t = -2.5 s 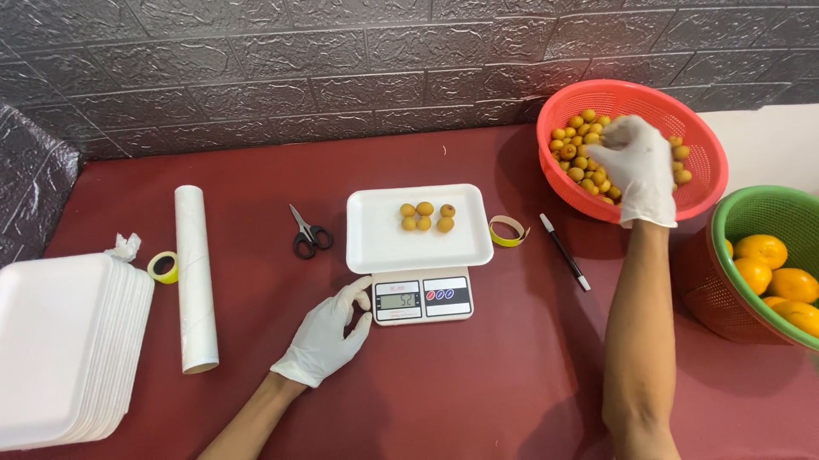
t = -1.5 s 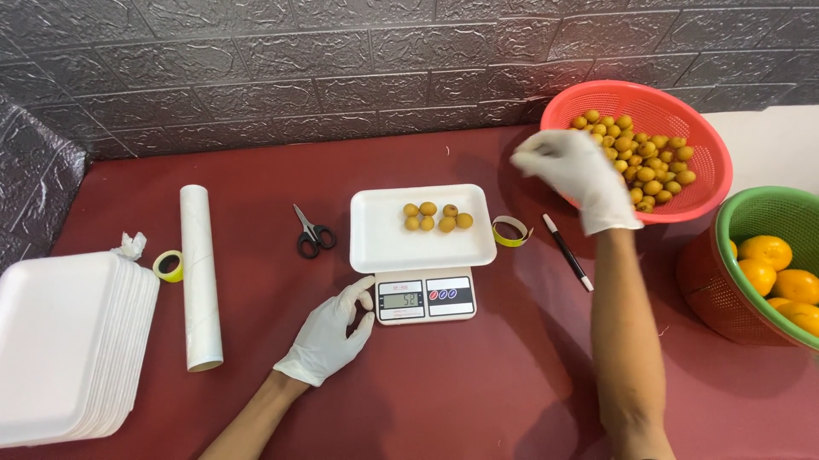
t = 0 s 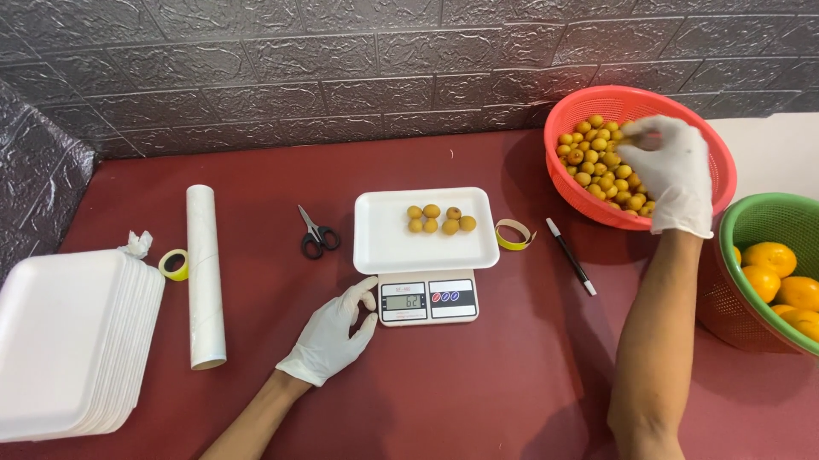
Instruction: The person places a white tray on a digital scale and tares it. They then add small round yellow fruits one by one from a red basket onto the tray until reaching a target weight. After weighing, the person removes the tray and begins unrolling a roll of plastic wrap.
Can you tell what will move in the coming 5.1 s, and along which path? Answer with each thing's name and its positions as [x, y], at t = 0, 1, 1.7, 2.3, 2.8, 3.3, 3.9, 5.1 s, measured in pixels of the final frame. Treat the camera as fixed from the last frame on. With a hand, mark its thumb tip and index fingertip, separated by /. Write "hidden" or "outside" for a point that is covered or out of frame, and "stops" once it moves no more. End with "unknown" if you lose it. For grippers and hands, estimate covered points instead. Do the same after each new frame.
small round yellow fruit: [623, 141] [402, 218] stops
small round yellow fruit: hidden hidden hidden [588, 142] [440, 209] stops
right hand: [621, 149]/[619, 136] [414, 206]/[405, 194] [613, 204]/[620, 193] [579, 154]/[584, 131] [442, 224]/[442, 204] [454, 195]/[451, 186] [625, 182]/[634, 174] [615, 174]/[624, 171]

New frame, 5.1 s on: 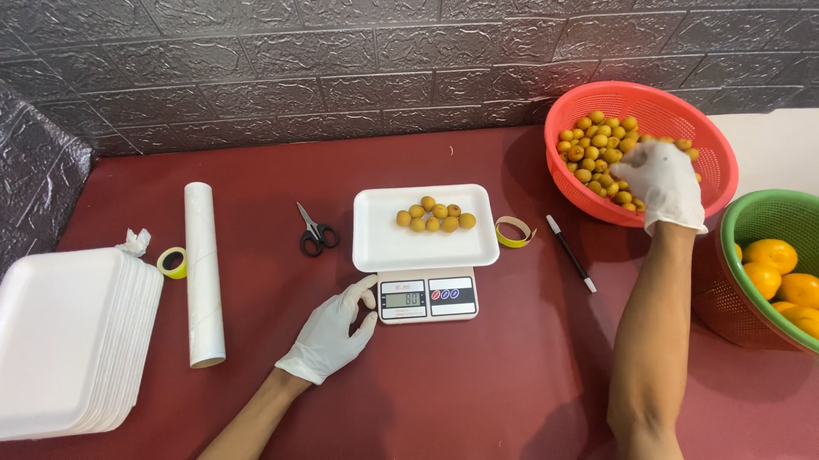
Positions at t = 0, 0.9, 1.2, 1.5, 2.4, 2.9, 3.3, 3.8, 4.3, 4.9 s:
small round yellow fruit: hidden hidden hidden hidden hidden [563, 139] [423, 235] [411, 235] stops
right hand: [615, 170]/[624, 167] [411, 245]/[404, 235] [419, 225]/[415, 215] [529, 141]/[527, 128] [645, 196]/[644, 184] [560, 153]/[558, 134] [426, 248]/[418, 227] [429, 233]/[426, 222] [613, 152]/[610, 146] [606, 200]/[613, 175]

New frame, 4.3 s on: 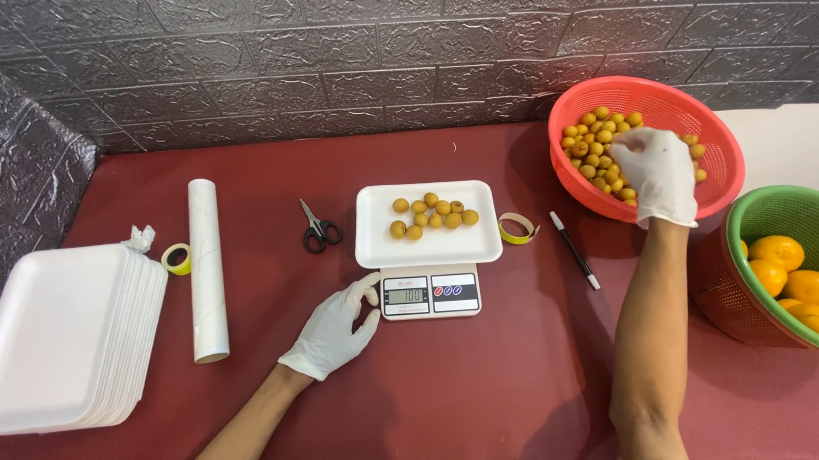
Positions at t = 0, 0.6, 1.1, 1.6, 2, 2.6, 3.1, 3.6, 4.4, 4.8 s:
small round yellow fruit: hidden hidden hidden [467, 202] [430, 235] [437, 244] stops
small round yellow fruit: hidden hidden hidden hidden hidden hidden hidden [596, 148] [449, 237] [449, 234]
right hand: [618, 149]/[615, 142] [610, 198]/[618, 172] [621, 194]/[615, 177] [471, 216]/[464, 190] [435, 247]/[427, 235] [603, 145]/[599, 132] [615, 203]/[626, 184] [596, 151]/[598, 140] [460, 245]/[448, 230] [509, 190]/[502, 169]

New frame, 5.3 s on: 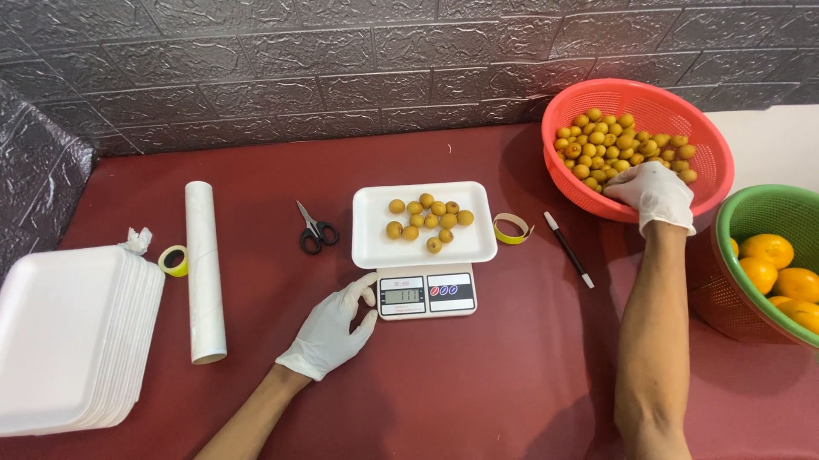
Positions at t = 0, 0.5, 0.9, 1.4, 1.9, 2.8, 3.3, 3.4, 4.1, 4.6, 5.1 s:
small round yellow fruit: hidden hidden hidden [503, 194] [463, 238] [474, 242] stops
right hand: [605, 194]/[612, 186] [607, 202]/[601, 199] [604, 187]/[609, 178] [503, 207]/[497, 183] [458, 239]/[456, 216] [506, 203]/[508, 185] [584, 146]/[577, 141] [623, 143]/[615, 136] [594, 183]/[589, 179] [601, 190]/[587, 189] [606, 187]/[586, 189]

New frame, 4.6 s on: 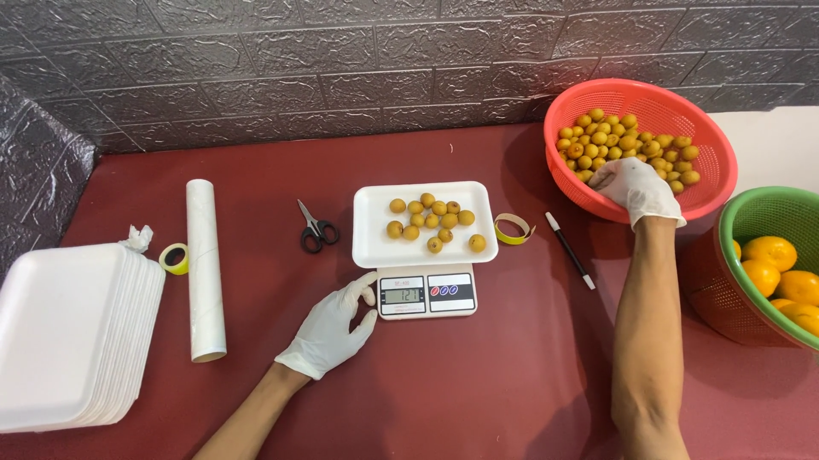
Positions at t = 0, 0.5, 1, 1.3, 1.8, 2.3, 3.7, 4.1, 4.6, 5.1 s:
small round yellow fruit: hidden hidden [582, 129] [433, 186] [402, 216] stops
small round yellow fruit: hidden hidden hidden hidden hidden hidden hidden hidden [585, 142] [419, 236]
left hand: [370, 315]/[379, 273] [371, 316]/[381, 274] [372, 316]/[380, 275] [375, 320]/[381, 277] [375, 320]/[382, 278] [374, 319]/[382, 277] [344, 291]/[345, 285] [345, 294]/[347, 285] stops
right hand: [605, 191]/[590, 190] [610, 188]/[590, 190] [578, 134]/[594, 120] [436, 197]/[440, 181] [424, 194]/[422, 180] [457, 165]/[458, 148] [604, 158]/[602, 152] [600, 195]/[598, 191] [592, 155]/[587, 146] [424, 248]/[421, 228]

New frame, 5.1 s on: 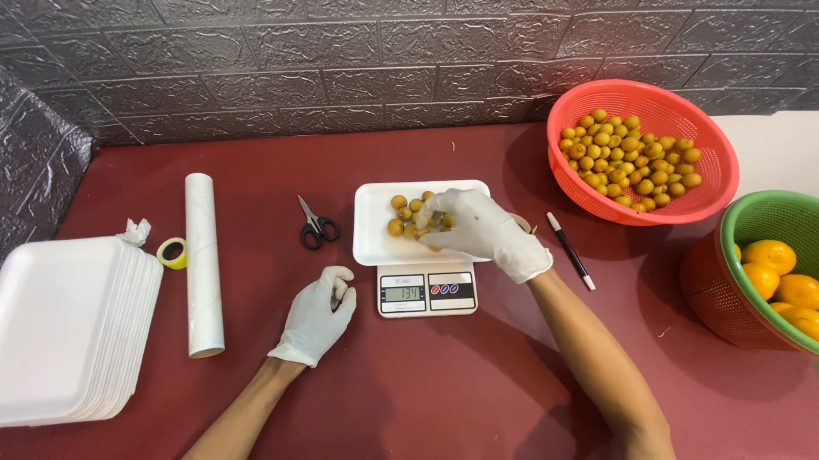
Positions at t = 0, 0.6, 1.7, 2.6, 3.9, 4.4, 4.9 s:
small round yellow fruit: hidden hidden [585, 163] [427, 226] stops
left hand: [350, 294]/[348, 283] [350, 293]/[349, 283] [348, 294]/[350, 281] [351, 295]/[351, 282] [351, 295]/[352, 279] [351, 294]/[351, 277] [343, 281]/[333, 236]
right hand: [426, 246]/[424, 226] [492, 174]/[489, 164] [588, 163]/[596, 157] [434, 239]/[430, 223] [438, 221]/[440, 202] [500, 187]/[504, 170] [490, 195]/[488, 191]

